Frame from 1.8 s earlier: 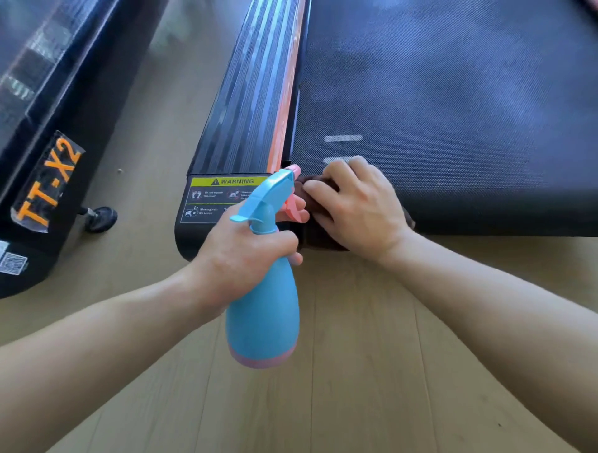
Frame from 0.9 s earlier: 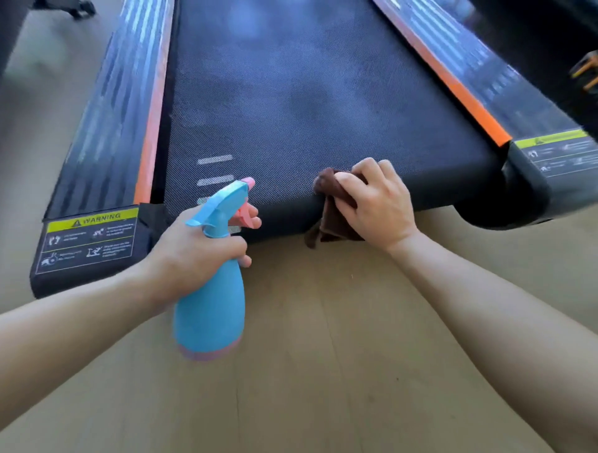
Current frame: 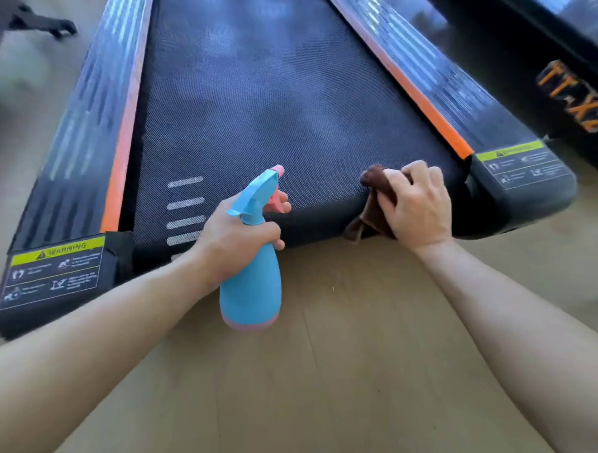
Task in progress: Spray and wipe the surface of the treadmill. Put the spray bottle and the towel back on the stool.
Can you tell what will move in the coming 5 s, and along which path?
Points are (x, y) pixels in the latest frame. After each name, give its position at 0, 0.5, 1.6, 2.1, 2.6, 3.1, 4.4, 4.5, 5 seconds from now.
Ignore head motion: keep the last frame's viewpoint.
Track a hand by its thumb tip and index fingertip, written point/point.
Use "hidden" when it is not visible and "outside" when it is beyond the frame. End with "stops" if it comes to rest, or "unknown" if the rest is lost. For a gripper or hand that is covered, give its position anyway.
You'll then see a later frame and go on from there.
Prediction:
brown towel: (376, 205) (498, 207) hidden hidden hidden hidden hidden hidden hidden
left hand: (274, 238)/(285, 206) (389, 128)/outside unknown
right hand: (382, 186)/(390, 176) (481, 155)/(483, 158) unknown

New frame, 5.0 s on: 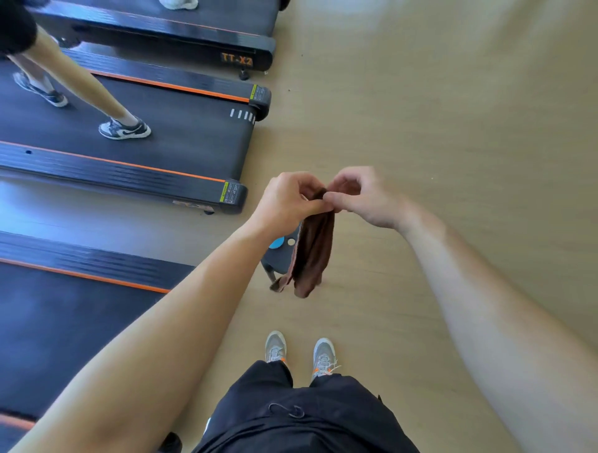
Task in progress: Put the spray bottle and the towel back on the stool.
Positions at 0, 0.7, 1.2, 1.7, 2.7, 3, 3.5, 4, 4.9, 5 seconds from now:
brown towel: (313, 245) (343, 196) (312, 257) (307, 207) (322, 228) (309, 221) (305, 264) (309, 249) (320, 220) (324, 219)
left hand: (334, 206)/(325, 200) (296, 232)/(297, 237) (304, 214)/(306, 220) (260, 223)/(266, 219) (262, 231)/(271, 226) (283, 212)/(283, 209) (288, 238)/(302, 227) (304, 223)/(305, 223) (313, 210)/(300, 208) (310, 212)/(302, 207)
right hand: (319, 196)/(326, 196) (382, 111)/(384, 117) (314, 221)/(318, 223) (327, 168)/(324, 173) (322, 205)/(323, 208) (338, 203)/(342, 194) (313, 232)/(312, 216) (315, 233)/(312, 221) (330, 178)/(323, 178) (334, 171)/(328, 170)

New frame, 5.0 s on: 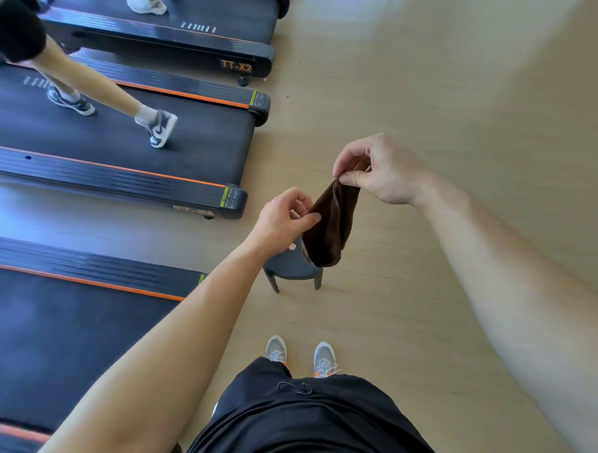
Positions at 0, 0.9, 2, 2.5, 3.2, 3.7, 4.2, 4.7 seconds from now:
brown towel: (331, 225) (327, 230) (311, 220) (306, 264) (306, 250) (314, 252) (302, 239) (308, 245)
left hand: (316, 218)/(309, 213) (249, 238)/(258, 231) (265, 216)/(270, 212) (307, 248)/(306, 246) (293, 261)/(292, 232) (296, 235)/(297, 231) (289, 261)/(293, 259) (297, 242)/(292, 228)
right hand: (341, 179)/(336, 178) (380, 199)/(380, 197) (350, 204)/(347, 203) (311, 252)/(308, 250) (318, 255)/(310, 254) (334, 229)/(325, 229) (324, 261)/(315, 259) (318, 231)/(311, 227)

